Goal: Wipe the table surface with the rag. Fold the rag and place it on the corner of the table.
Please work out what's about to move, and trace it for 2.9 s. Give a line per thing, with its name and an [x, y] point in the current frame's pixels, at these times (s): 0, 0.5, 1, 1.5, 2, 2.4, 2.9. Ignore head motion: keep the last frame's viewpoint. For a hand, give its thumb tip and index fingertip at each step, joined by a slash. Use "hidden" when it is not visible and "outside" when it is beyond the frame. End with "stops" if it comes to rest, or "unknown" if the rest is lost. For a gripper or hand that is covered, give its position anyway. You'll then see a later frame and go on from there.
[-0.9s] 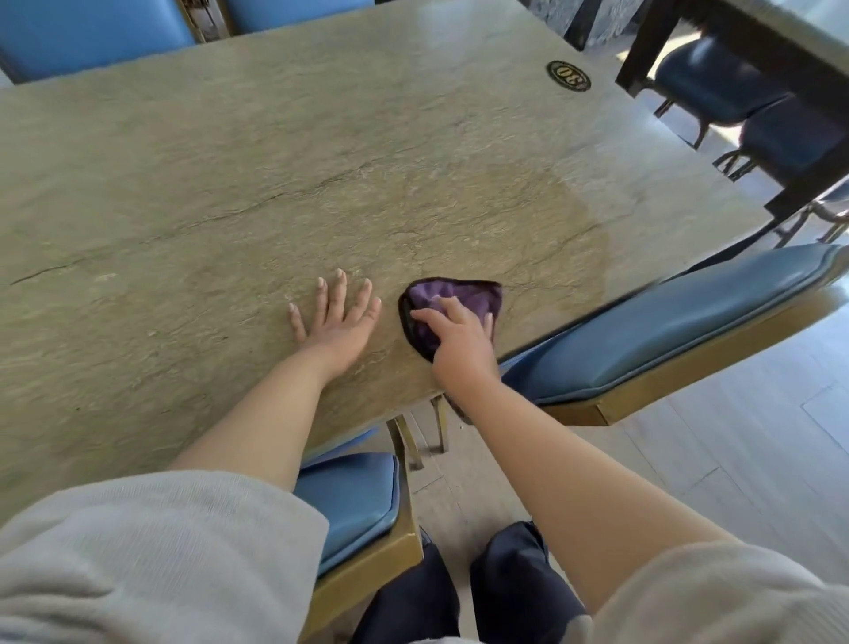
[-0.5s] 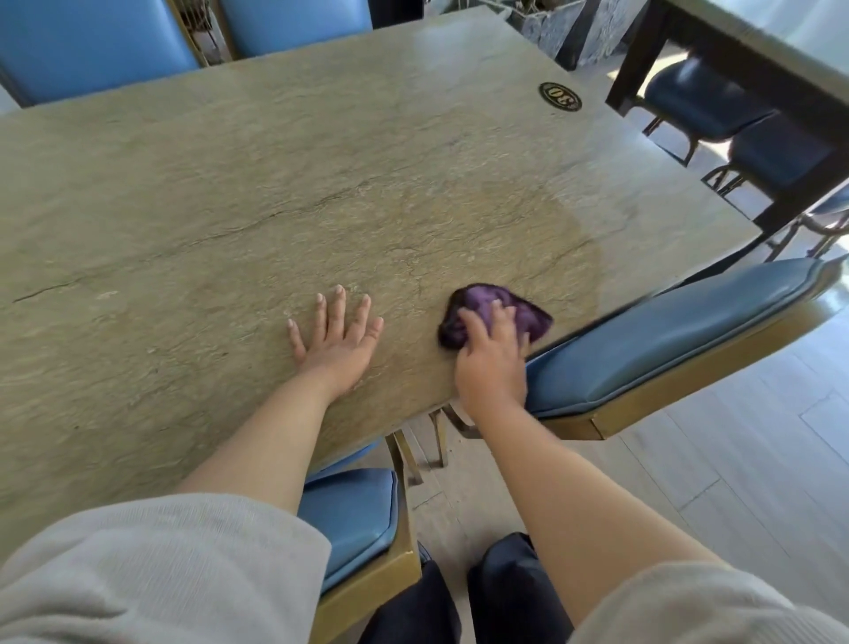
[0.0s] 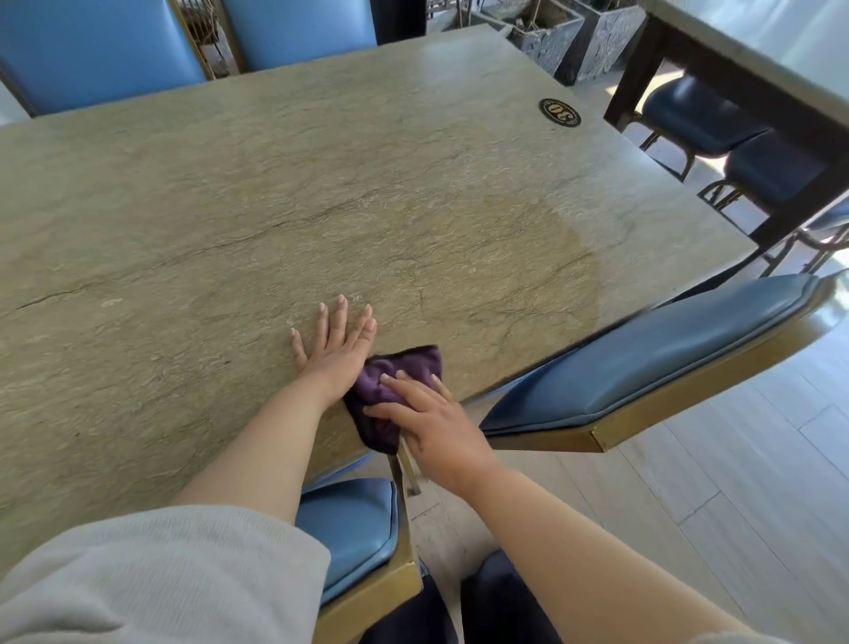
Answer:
purple rag: [394, 389] [404, 367] [459, 390] [687, 261] [789, 195] [740, 181] [685, 215]
left hand: [376, 324]/[370, 302] [372, 320]/[367, 302] [400, 267]/[418, 304] [661, 205]/[612, 223] [801, 157]/[762, 149] [728, 164]/[717, 155] [676, 234]/[631, 185]
right hand: [403, 423]/[366, 403] [419, 397]/[376, 372] [457, 364]/[435, 337] [791, 155]/[715, 217] [840, 184]/[823, 163] [776, 159]/[769, 132] [719, 204]/[698, 179]

